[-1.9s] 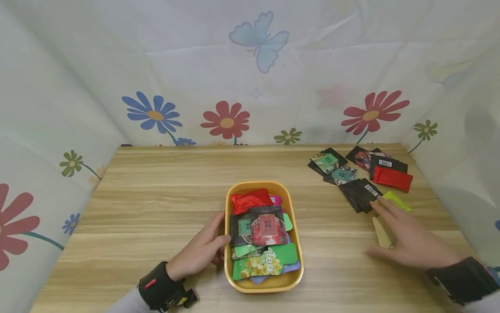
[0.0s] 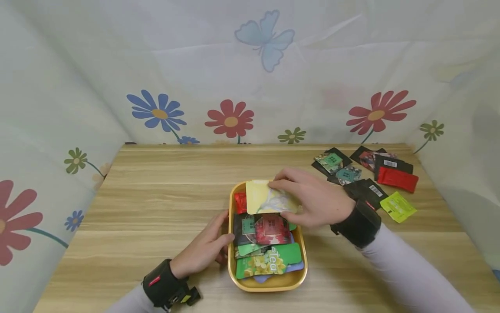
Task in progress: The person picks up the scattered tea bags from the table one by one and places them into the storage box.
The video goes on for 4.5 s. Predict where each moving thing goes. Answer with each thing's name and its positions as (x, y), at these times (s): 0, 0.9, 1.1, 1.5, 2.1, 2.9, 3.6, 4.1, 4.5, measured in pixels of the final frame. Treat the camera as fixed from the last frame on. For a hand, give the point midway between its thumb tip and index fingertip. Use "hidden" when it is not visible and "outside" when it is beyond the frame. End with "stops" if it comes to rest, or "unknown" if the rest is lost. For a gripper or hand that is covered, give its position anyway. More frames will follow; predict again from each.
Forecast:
pale yellow tea packet: (270, 197) (261, 207) stops
lime green tea sachet: (398, 207) (398, 207) (398, 207) (398, 206) (400, 213) (397, 225) (368, 215) (288, 226) (269, 238)
red tea packet: (398, 179) (398, 179) (398, 176) (403, 181) (406, 187) stops
right hand: (278, 199) (358, 188) (380, 194) (395, 201) (396, 213) (391, 218) (360, 212) (281, 226) (301, 207)

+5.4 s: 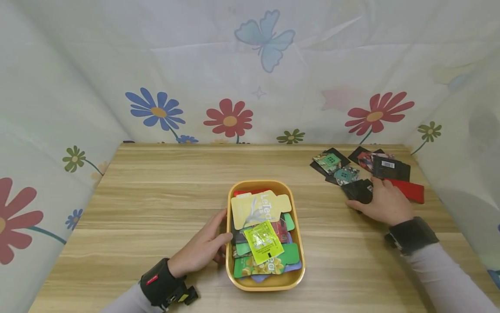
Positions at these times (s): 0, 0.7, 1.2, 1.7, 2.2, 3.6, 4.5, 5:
black tea sachet with barcode: (362, 190) (353, 189) (302, 209) (248, 246) stops
black tea sachet with barcode: (348, 192) (348, 192) (348, 192) (348, 192) (348, 192) (357, 189) (315, 201) (277, 241)
right hand: (361, 189) (348, 188) (294, 205) (259, 229) (308, 198) (359, 187) (310, 197) (270, 239)

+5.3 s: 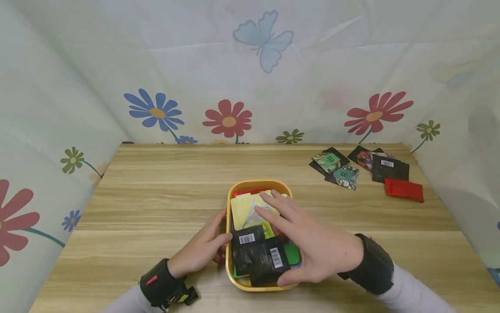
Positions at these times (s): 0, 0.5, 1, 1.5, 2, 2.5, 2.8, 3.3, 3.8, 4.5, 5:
patterned tea sachet with light green label: (330, 160) (330, 160) (327, 160) (326, 159) (324, 158) (294, 171) (272, 197) (248, 228) stops
right hand: (270, 240) (306, 176) (326, 158) (328, 157) (325, 157) (294, 170) (272, 196) (258, 214) (307, 173) (336, 173) (338, 175)

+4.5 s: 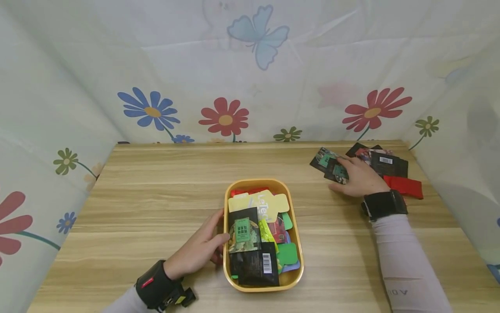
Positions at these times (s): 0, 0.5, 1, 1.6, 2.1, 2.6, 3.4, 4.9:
patterned tea sachet with teal label: (337, 172) (336, 174) (313, 171) (279, 210) (272, 229) stops
red tea packet: (404, 187) (404, 187) (404, 187) (404, 187) (404, 187) (404, 187) (399, 194) (252, 198)
right hand: (334, 171) (337, 173) (309, 171) (272, 213) (288, 197) (368, 176) (401, 195) (298, 170)

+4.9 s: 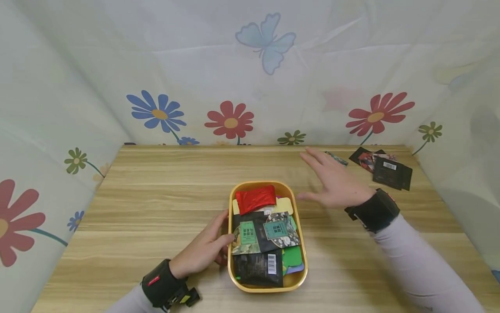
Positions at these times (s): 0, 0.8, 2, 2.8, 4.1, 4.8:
black tea sachet with barcode: (389, 172) (384, 165) (312, 183) (271, 240) stops
black tea sachet with barcode: (407, 177) (407, 177) (407, 177) (407, 177) (380, 181) (342, 174)
right hand: (302, 173) (383, 166) (302, 182) (293, 212) (384, 168) (336, 170)

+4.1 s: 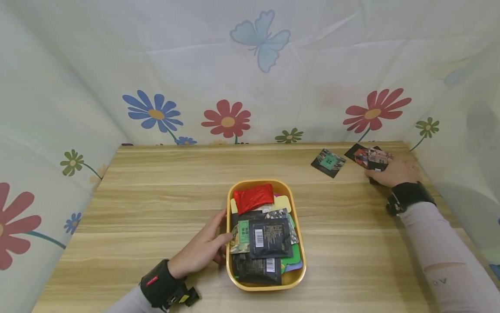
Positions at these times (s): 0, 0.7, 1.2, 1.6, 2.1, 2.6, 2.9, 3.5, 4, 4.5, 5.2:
black tea sachet with barcode: (377, 178) (339, 171) (282, 222) (268, 242) stops
dark tea sachet with green label: (328, 162) (328, 162) (328, 162) (328, 162) (328, 162) (328, 162) (323, 161) (320, 166) (281, 195) (265, 233) (265, 233)
right hand: (381, 165) (334, 167) (269, 218) (258, 237) (300, 182) (319, 162) (321, 165) (319, 167) (281, 197) (270, 224) (346, 154)

